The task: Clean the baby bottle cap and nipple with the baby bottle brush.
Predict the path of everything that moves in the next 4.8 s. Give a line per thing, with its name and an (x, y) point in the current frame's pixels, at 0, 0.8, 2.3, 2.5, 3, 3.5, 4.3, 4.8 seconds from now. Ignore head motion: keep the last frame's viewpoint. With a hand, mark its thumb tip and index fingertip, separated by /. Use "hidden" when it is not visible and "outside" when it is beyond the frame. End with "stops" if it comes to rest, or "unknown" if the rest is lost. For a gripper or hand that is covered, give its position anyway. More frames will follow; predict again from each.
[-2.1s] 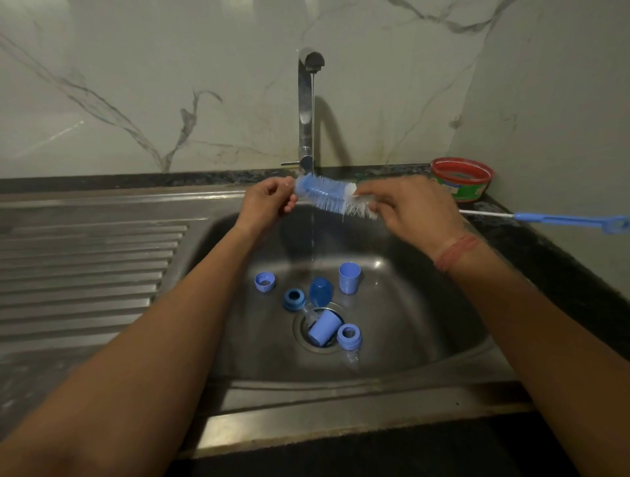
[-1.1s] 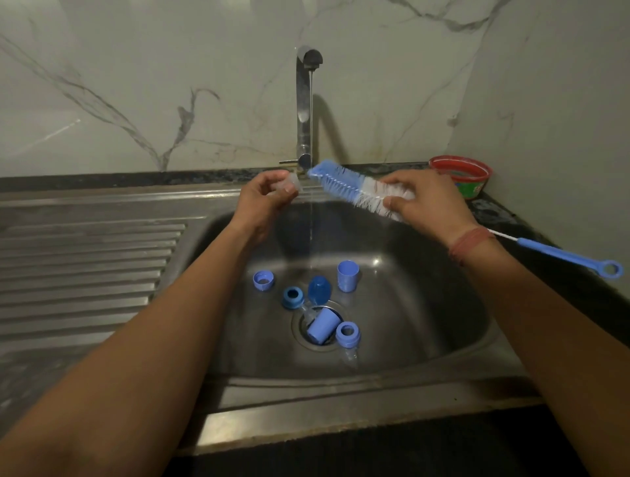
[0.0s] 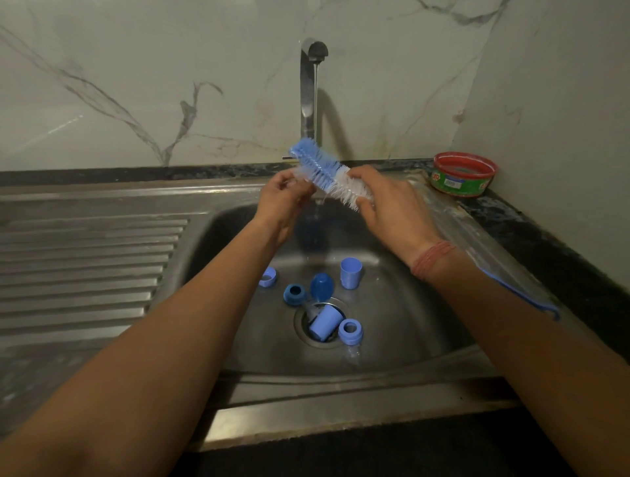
blue and white bottle brush: (341, 183) (362, 178) (353, 188) (352, 189) (364, 185) (362, 186) (354, 183) (344, 194)
clear baby bottle nipple: (299, 178) (332, 180) (317, 174) (320, 174) (310, 181) (313, 195) (328, 190) (312, 190)
left hand: (311, 184)/(304, 172) (330, 180)/(336, 184) (329, 182)/(315, 175) (331, 183)/(315, 175) (314, 186)/(308, 183) (316, 188)/(307, 189) (330, 184)/(333, 189) (315, 174)/(321, 180)
right hand: (361, 198)/(351, 169) (374, 193)/(371, 165) (370, 200)/(362, 176) (371, 201)/(363, 178) (380, 200)/(375, 180) (378, 199)/(373, 174) (368, 198)/(364, 176) (361, 204)/(355, 179)

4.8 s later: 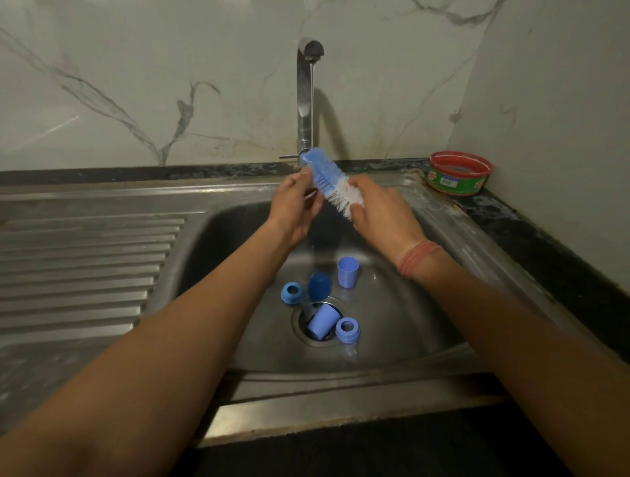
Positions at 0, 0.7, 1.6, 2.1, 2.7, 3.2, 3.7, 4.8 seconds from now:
blue and white bottle brush: (341, 193) (331, 198) (343, 193) (324, 201) (351, 186) (338, 202) (335, 204) (368, 195)
clear baby bottle nipple: (309, 189) (294, 180) (311, 180) (279, 179) (303, 189) (289, 179) (294, 166) (299, 218)
left hand: (311, 173)/(318, 179) (294, 170)/(293, 177) (323, 179)/(314, 181) (285, 176)/(276, 176) (305, 187)/(306, 177) (287, 176)/(288, 177) (291, 169)/(294, 157) (287, 221)/(294, 221)
right hand: (357, 202)/(352, 178) (352, 208)/(338, 185) (366, 205)/(354, 184) (343, 211)/(331, 184) (368, 198)/(360, 173) (355, 207)/(338, 186) (354, 212)/(340, 195) (391, 203)/(376, 183)

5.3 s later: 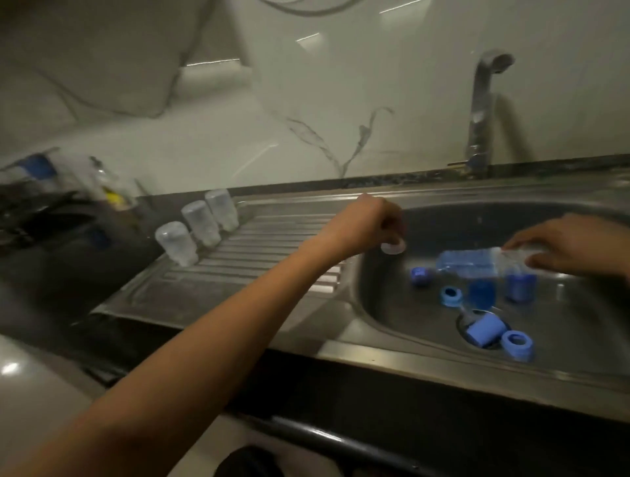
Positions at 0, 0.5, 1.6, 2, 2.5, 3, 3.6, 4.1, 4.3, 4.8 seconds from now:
blue and white bottle brush: (499, 263) hidden hidden (539, 264) (549, 266) (536, 253) (512, 227) (505, 223) (510, 230) (508, 206)
clear baby bottle nipple: (393, 244) hidden hidden (207, 260) hidden hidden hidden hidden hidden hidden
clear baby bottle nipple: (468, 315) (468, 315) (468, 315) (468, 315) (465, 289) (462, 261) (439, 225) (438, 210) (442, 207) (442, 201)

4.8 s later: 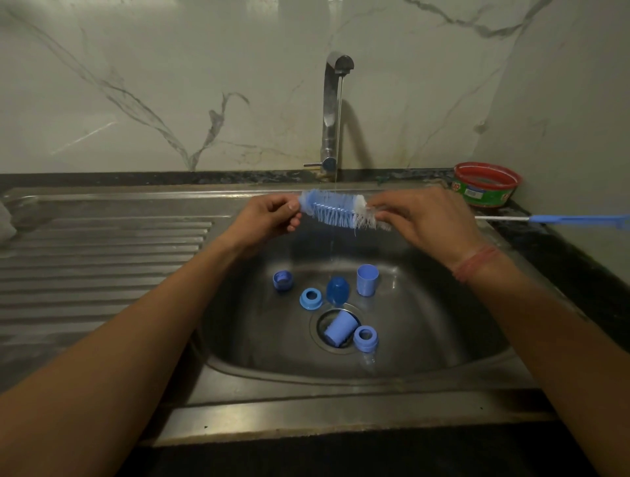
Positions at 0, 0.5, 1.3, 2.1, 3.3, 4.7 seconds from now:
blue and white bottle brush: (359, 211) (366, 215) (363, 200) (350, 202) (351, 203) (362, 200)
clear baby bottle nipple: (302, 204) (301, 202) (317, 196) (313, 194) (304, 191) (335, 206)
left hand: (294, 206)/(305, 211) (298, 206)/(307, 201) (321, 207)/(314, 187) (321, 198)/(319, 200) (308, 193)/(310, 191) (342, 207)/(346, 208)
right hand: (378, 212)/(369, 195) (382, 213)/(378, 198) (375, 209)/(376, 188) (363, 215)/(361, 192) (363, 212)/(362, 192) (374, 210)/(374, 193)

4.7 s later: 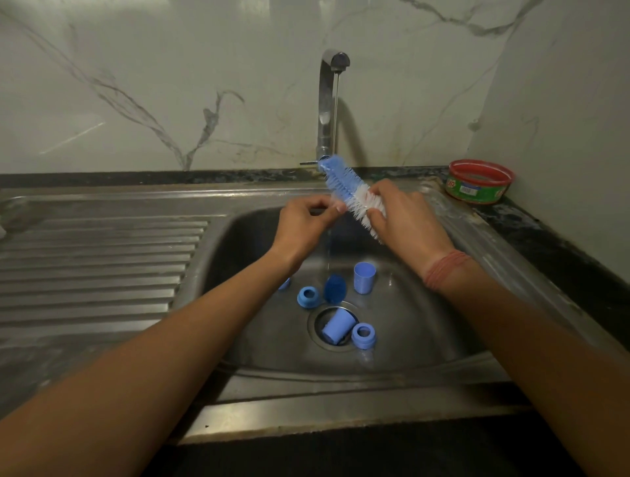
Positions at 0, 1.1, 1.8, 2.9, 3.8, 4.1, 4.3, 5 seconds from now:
blue and white bottle brush: (359, 198) (350, 209) (354, 205) (364, 199) (356, 200) (359, 199) (364, 197) (352, 203)
clear baby bottle nipple: (333, 204) (322, 195) (332, 193) (335, 201) (322, 195) (334, 206) (340, 206) (307, 193)
left hand: (340, 205)/(344, 206) (331, 197)/(328, 206) (333, 203)/(333, 188) (342, 211)/(338, 197) (327, 193)/(329, 200) (335, 205)/(341, 208) (343, 206)/(347, 209) (309, 198)/(305, 181)

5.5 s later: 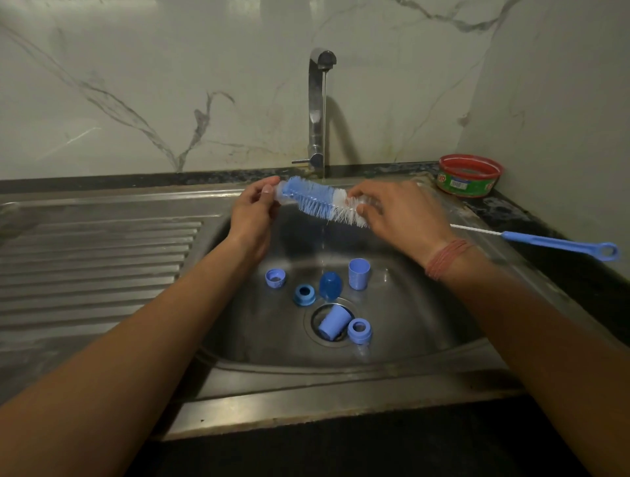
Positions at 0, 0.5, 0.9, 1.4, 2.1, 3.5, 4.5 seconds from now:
blue and white bottle brush: (339, 206) (336, 199) (346, 211) (342, 207) (344, 197) (347, 192) (353, 202)
left hand: (269, 188)/(278, 180) (273, 182)/(286, 191) (287, 188)/(287, 178) (282, 186)/(287, 184) (285, 182)/(289, 179) (284, 178)/(292, 191) (294, 191)/(292, 185)
right hand: (358, 199)/(348, 188) (359, 198)/(344, 186) (365, 205)/(357, 198) (358, 204)/(351, 193) (362, 195)/(355, 185) (367, 193)/(358, 181) (368, 197)/(363, 191)

